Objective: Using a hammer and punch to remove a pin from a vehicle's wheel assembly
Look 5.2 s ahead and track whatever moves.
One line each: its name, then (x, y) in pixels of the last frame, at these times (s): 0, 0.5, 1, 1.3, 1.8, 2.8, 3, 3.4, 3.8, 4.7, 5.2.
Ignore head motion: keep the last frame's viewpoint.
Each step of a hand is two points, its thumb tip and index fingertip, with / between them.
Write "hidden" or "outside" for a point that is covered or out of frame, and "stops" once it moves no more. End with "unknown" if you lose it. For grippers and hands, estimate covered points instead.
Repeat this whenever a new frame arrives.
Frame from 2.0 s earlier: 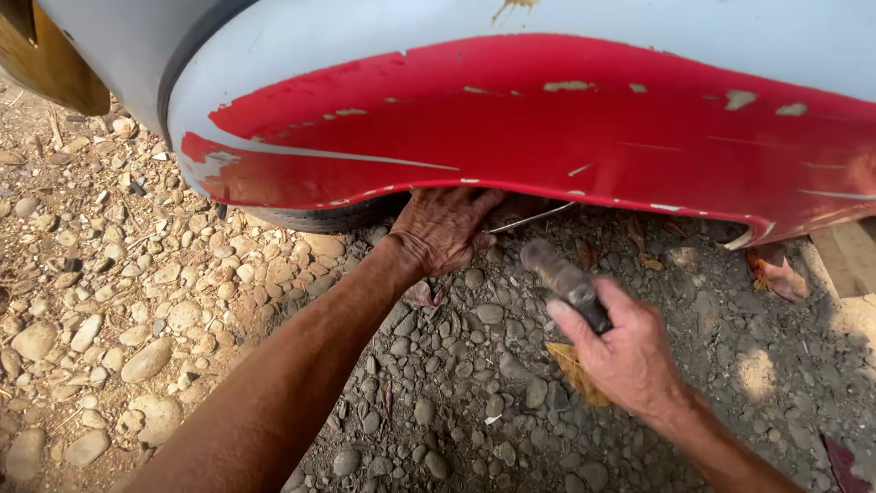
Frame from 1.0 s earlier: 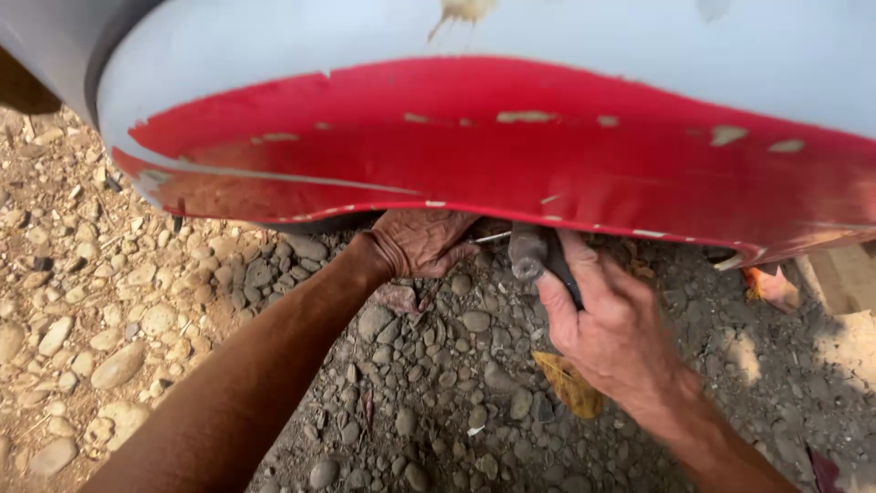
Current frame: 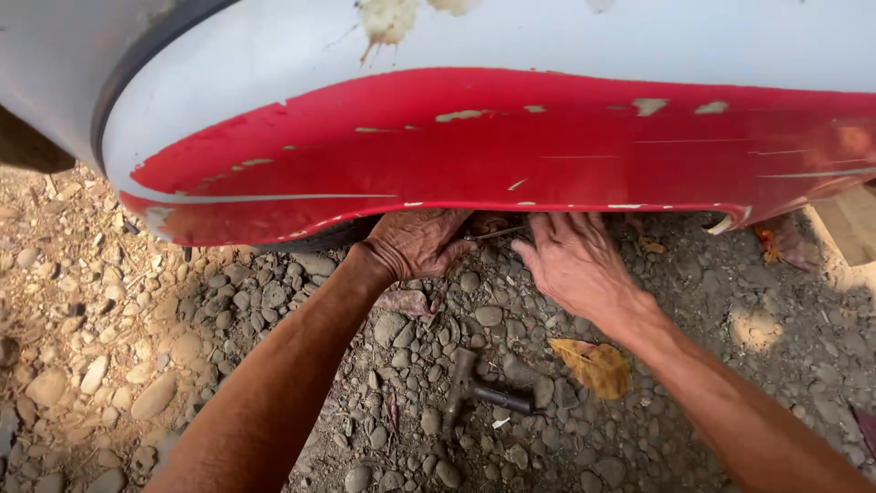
left hand: (478, 241)/(493, 191) (477, 242)/(490, 201) (462, 239)/(477, 208) (468, 239)/(481, 216) (479, 240)/(478, 208) (484, 238)/(485, 207) (484, 243)/(491, 190) (479, 235)/(487, 202) (476, 235)/(484, 208) (482, 236)/(482, 208) (478, 239)/(476, 208)
right hand: (515, 245)/(534, 218) (533, 247)/(496, 237) (483, 242)/(496, 206) (470, 248)/(494, 231) (510, 237)/(527, 237) (487, 226)/(496, 216) (521, 220)/(525, 214) (568, 198)/(486, 220) (498, 227)/(510, 209) (506, 217)/(510, 224) (498, 205)/(478, 179)

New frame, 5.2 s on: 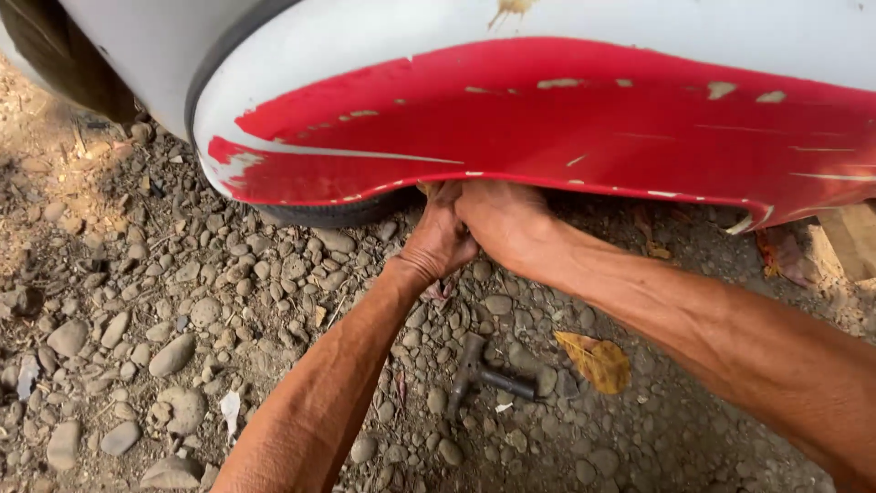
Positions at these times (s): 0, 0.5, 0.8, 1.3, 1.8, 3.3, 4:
left hand: (491, 244)/(491, 216) (499, 243)/(496, 223) (501, 242)/(498, 219) (502, 247)/(497, 222) (500, 243)/(500, 227) (504, 238)/(515, 205) (514, 235)/(506, 215)
right hand: (512, 213)/(496, 189) (521, 233)/(549, 226) (518, 239)/(545, 237) (516, 231)/(531, 238) (538, 230)/(528, 214) (532, 237)/(542, 213) (535, 215)/(559, 206)

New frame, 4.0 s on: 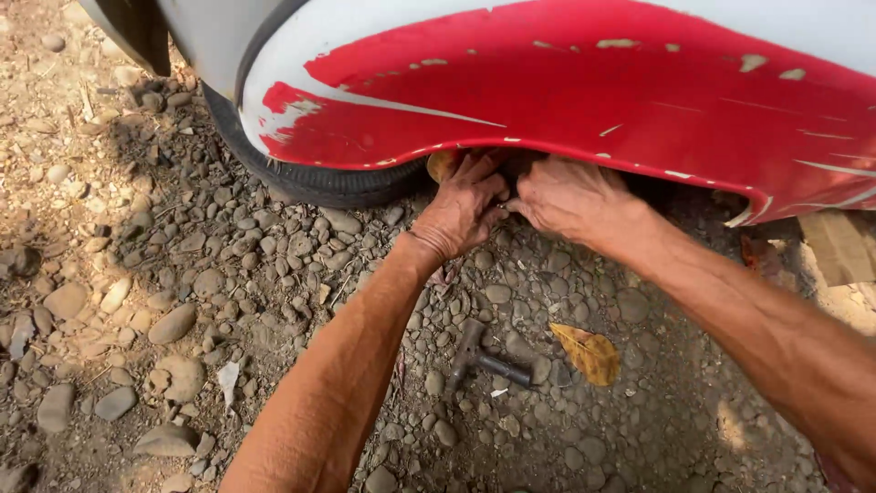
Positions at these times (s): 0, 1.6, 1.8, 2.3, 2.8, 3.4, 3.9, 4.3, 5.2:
left hand: (514, 213)/(507, 193) (511, 227)/(500, 214) (508, 234)/(502, 209) (513, 222)/(500, 213) (504, 222)/(500, 212) (506, 221)/(498, 214) (506, 231)/(503, 227) (515, 231)/(515, 217) (501, 233)/(497, 212)
right hand: (534, 199)/(557, 191) (600, 187)/(555, 174) (552, 184)/(553, 169) (577, 202)/(572, 181) (546, 223)/(570, 198) (520, 221)/(547, 222) (538, 210)/(552, 216) (527, 228)/(565, 219) (523, 233)/(547, 230)

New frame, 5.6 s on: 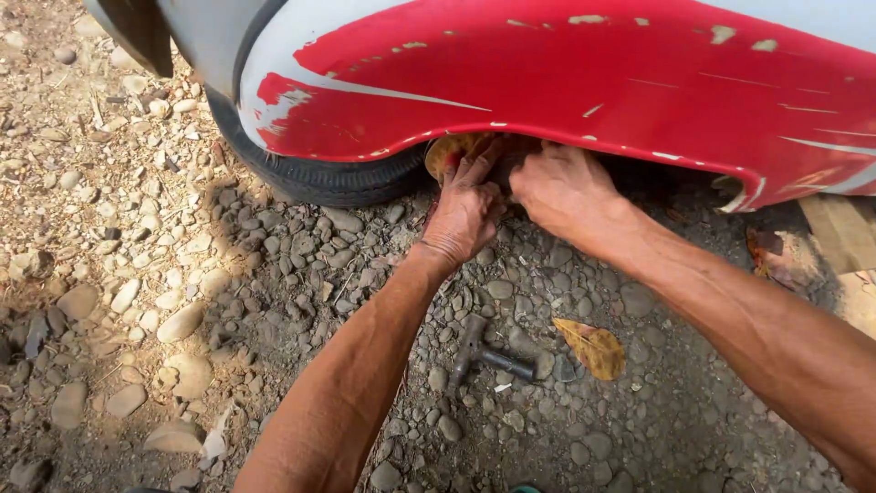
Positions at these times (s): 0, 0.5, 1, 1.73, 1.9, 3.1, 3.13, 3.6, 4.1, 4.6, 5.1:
left hand: (508, 209)/(497, 202) (508, 211)/(495, 210) (515, 214)/(509, 196) (516, 215)/(507, 203) (514, 208)/(506, 203) (513, 200)/(512, 185) (513, 199)/(513, 185) (516, 210)/(509, 205) (507, 226)/(507, 224) (510, 224)/(510, 205) (513, 221)/(503, 208)
right hand: (534, 187)/(539, 191) (540, 192)/(516, 186) (522, 218)/(555, 220) (533, 191)/(545, 198) (542, 193)/(550, 202) (531, 209)/(557, 210) (533, 206)/(556, 206) (525, 179)/(534, 166) (532, 213)/(530, 183) (525, 222)/(555, 224) (538, 186)/(541, 186)

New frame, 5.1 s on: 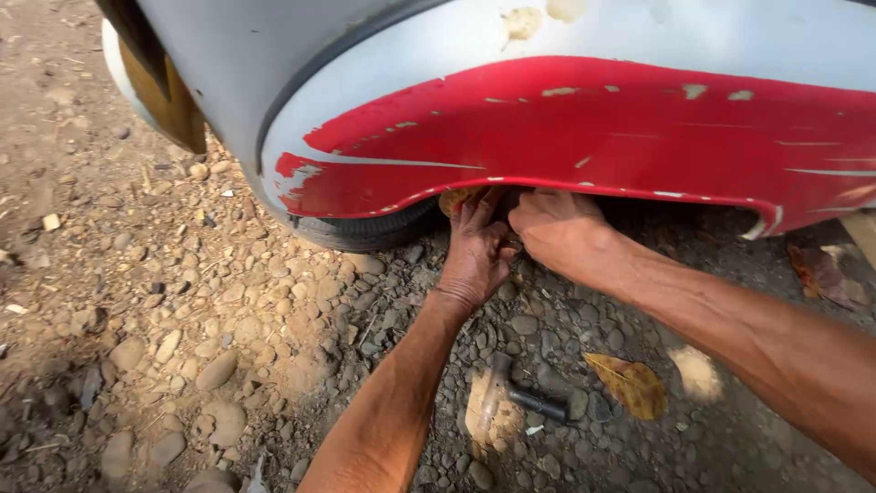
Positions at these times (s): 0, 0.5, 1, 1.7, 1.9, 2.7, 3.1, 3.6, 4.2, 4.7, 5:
thin silver wrench: (538, 244) (542, 239) (546, 241) hidden hidden hidden (538, 233) (534, 228) (530, 222) (554, 217) (552, 226)
left hand: (522, 252)/(512, 240) (521, 247)/(511, 247) (531, 244)/(522, 232) (527, 241)/(522, 234) (528, 242)/(530, 233) (525, 238)/(514, 235) (522, 242)/(515, 240) (530, 240)/(527, 237) (530, 234)/(523, 232) (532, 230)/(524, 227) (536, 238)/(534, 233)
right hand: (546, 216)/(549, 216) (546, 238)/(541, 200) (545, 246)/(575, 245) (528, 219)/(531, 223) (539, 224)/(542, 224) (550, 226)/(537, 219) (535, 243)/(550, 213) (532, 242)/(552, 232) (543, 231)/(552, 224) (548, 217)/(579, 214) (558, 214)/(579, 173)

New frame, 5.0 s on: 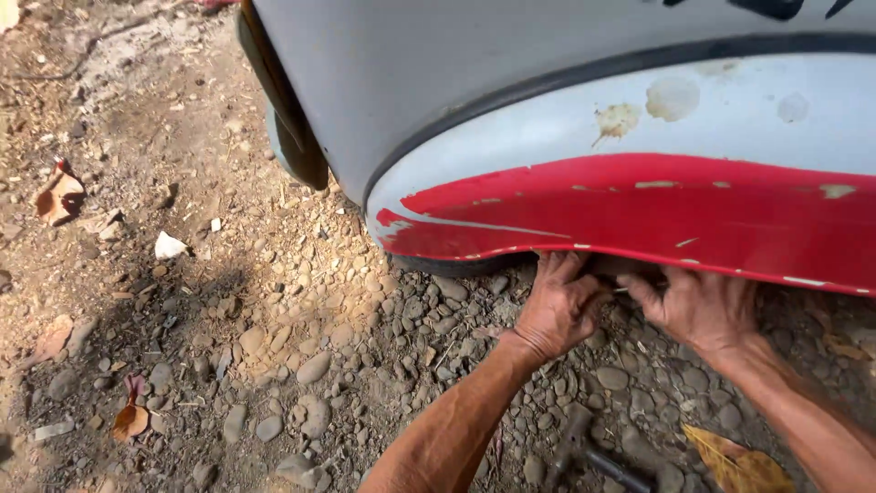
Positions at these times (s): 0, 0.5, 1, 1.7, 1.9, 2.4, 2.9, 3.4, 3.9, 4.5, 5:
thin silver wrench: (620, 289) (650, 314) (639, 303) (624, 288) (619, 303) (615, 293) (609, 292) (617, 300) stops
left hand: (600, 302)/(598, 297) (615, 324)/(615, 305) (605, 317)/(608, 304) (601, 303)/(598, 299) (609, 304)/(606, 301) (601, 310)/(599, 302) (599, 304)/(596, 303) (602, 304)/(598, 301) (599, 308)/(592, 302) (603, 305)/(596, 303) (607, 311)/(603, 304)
right hand: (628, 279)/(657, 235) (648, 322)/(682, 311) (651, 295)/(644, 274) (607, 302)/(657, 287) (607, 309)/(643, 270) (628, 300)/(647, 292) (629, 299)/(634, 269) (626, 310)/(646, 306) (620, 292)/(626, 278) (627, 306)/(654, 300) (633, 305)/(650, 293)

